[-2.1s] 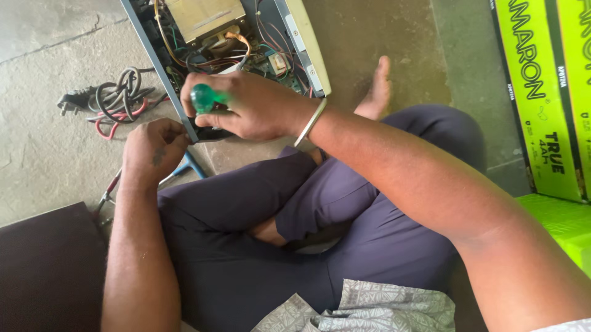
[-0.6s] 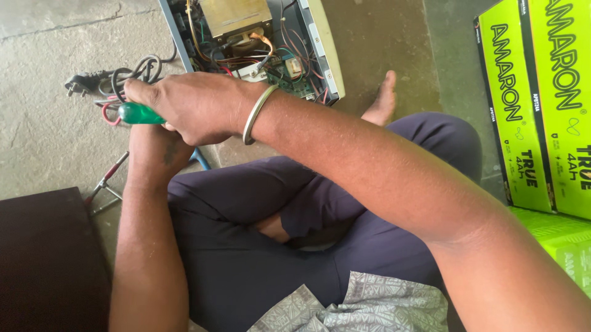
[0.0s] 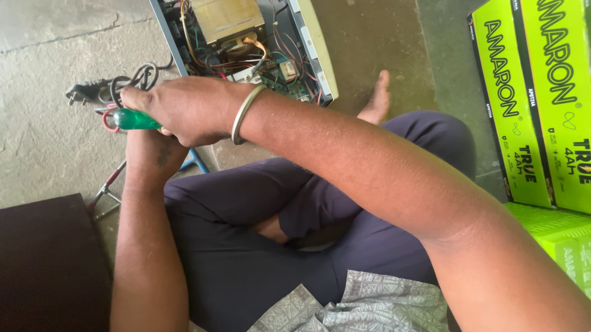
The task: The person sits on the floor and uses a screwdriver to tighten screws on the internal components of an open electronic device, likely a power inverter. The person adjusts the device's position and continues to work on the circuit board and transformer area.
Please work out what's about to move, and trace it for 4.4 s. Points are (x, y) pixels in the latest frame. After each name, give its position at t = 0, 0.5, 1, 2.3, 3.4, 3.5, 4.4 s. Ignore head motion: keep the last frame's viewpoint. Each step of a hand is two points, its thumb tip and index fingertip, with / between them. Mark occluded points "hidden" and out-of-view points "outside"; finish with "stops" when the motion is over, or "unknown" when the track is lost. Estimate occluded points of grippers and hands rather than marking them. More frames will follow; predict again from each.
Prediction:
green-handled screwdriver: (144, 121) (150, 113) outside (386, 5) (382, 6) (385, 0) (350, 36)
open power inverter: (246, 44) (250, 45) (259, 63) (253, 57) (250, 50) (249, 53) (257, 51)
left hand: (191, 121)/(179, 111) (198, 123)/(186, 108) (208, 126)/(196, 107) (247, 133)/(233, 107) (200, 80)/(153, 69) (202, 81)/(153, 69) (189, 78)/(153, 95)
right hand: (174, 129)/(141, 104) (169, 129)/(134, 95) outside (371, 5)/(375, 2) (371, 2)/outside (371, 1)/outside (357, 43)/(358, 38)

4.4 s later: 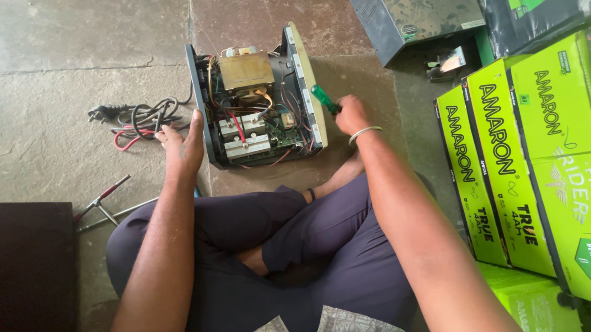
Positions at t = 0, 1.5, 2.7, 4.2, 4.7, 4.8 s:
green-handled screwdriver: (330, 104) (340, 78) (325, 107) (333, 89) (321, 30) (304, 33)
left hand: (199, 112)/(163, 124) (209, 116)/(207, 123) (203, 111)/(179, 121) (217, 119)/(192, 122) (213, 116)/(195, 118) (211, 112)/(196, 115)
right hand: (335, 110)/(336, 107) (332, 96)/(335, 94) (339, 110)/(330, 105) (330, 93)/(337, 80) (323, 32)/(331, 2) (306, 26)/(301, 10)

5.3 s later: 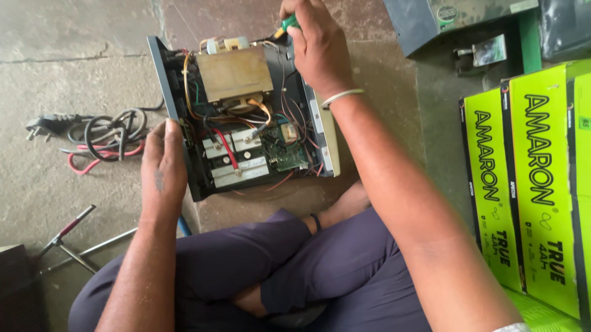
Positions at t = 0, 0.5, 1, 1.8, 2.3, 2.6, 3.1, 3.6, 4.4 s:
green-handled screwdriver: (285, 27) (281, 29) (287, 21) (289, 27) (289, 29) (288, 30) (290, 35) (288, 38) (324, 10)
left hand: (170, 126)/(173, 122) (170, 121)/(173, 119) (171, 117)/(172, 116) (172, 119)/(178, 117) (173, 122)/(178, 118) (173, 122)/(177, 119) (176, 122)/(180, 117) (176, 122)/(179, 119) (171, 127)/(155, 117)
right hand: (293, 26)/(289, 13) (292, 22)/(282, 15) (292, 18)/(297, 12) (293, 22)/(295, 9) (293, 20)/(299, 11) (295, 19)/(302, 11) (295, 32)/(296, 32) (295, 30)/(299, 35) outside

